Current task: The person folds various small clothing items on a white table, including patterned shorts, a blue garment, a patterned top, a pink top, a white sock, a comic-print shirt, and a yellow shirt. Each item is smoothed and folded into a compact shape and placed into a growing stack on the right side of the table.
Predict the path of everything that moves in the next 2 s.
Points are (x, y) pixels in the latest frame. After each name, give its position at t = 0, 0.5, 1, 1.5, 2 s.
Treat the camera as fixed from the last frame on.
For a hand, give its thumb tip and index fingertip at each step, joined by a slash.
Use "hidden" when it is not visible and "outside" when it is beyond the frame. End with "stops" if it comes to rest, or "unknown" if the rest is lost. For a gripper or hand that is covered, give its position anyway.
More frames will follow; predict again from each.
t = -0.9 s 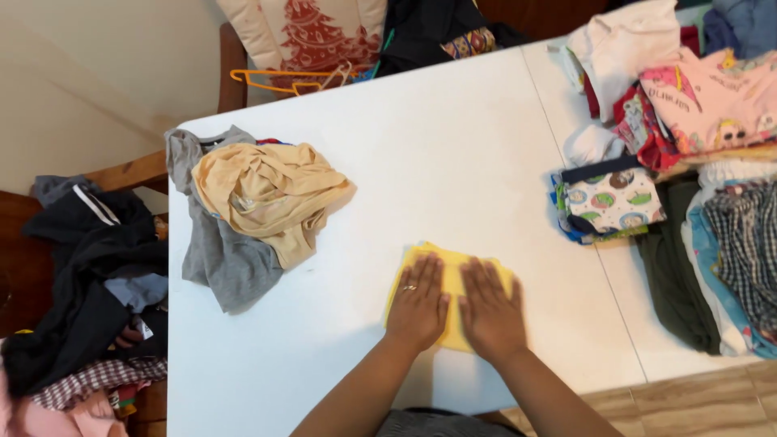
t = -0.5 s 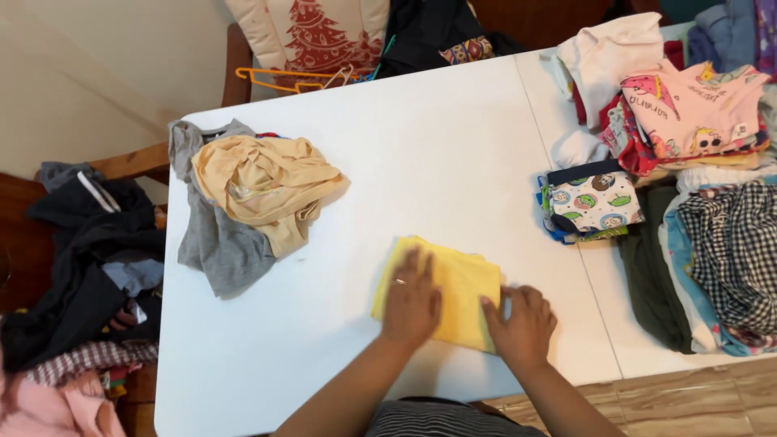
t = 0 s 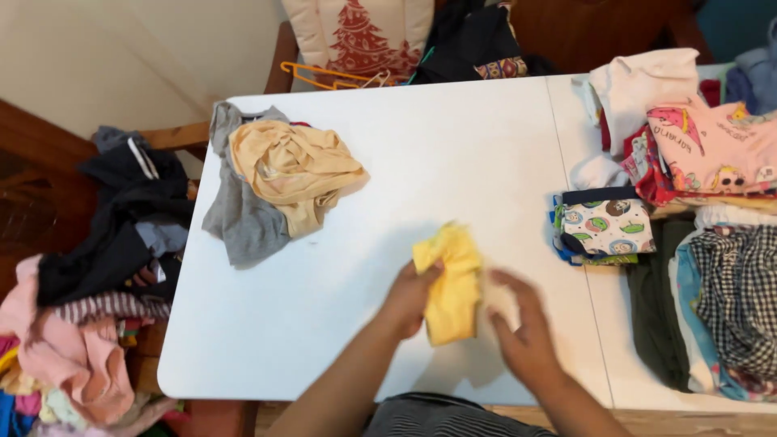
yellow shirt: (449, 285) (430, 275) (433, 274) (437, 271) (424, 286)
left hand: (437, 261)/(440, 250) (364, 290)/(355, 278) (427, 292)/(399, 258) (420, 283)/(390, 253) (392, 282)/(361, 263)
right hand: (491, 312)/(488, 279) (476, 298)/(467, 279) (421, 279)/(412, 250) (463, 238)/(476, 208) (453, 266)/(455, 225)

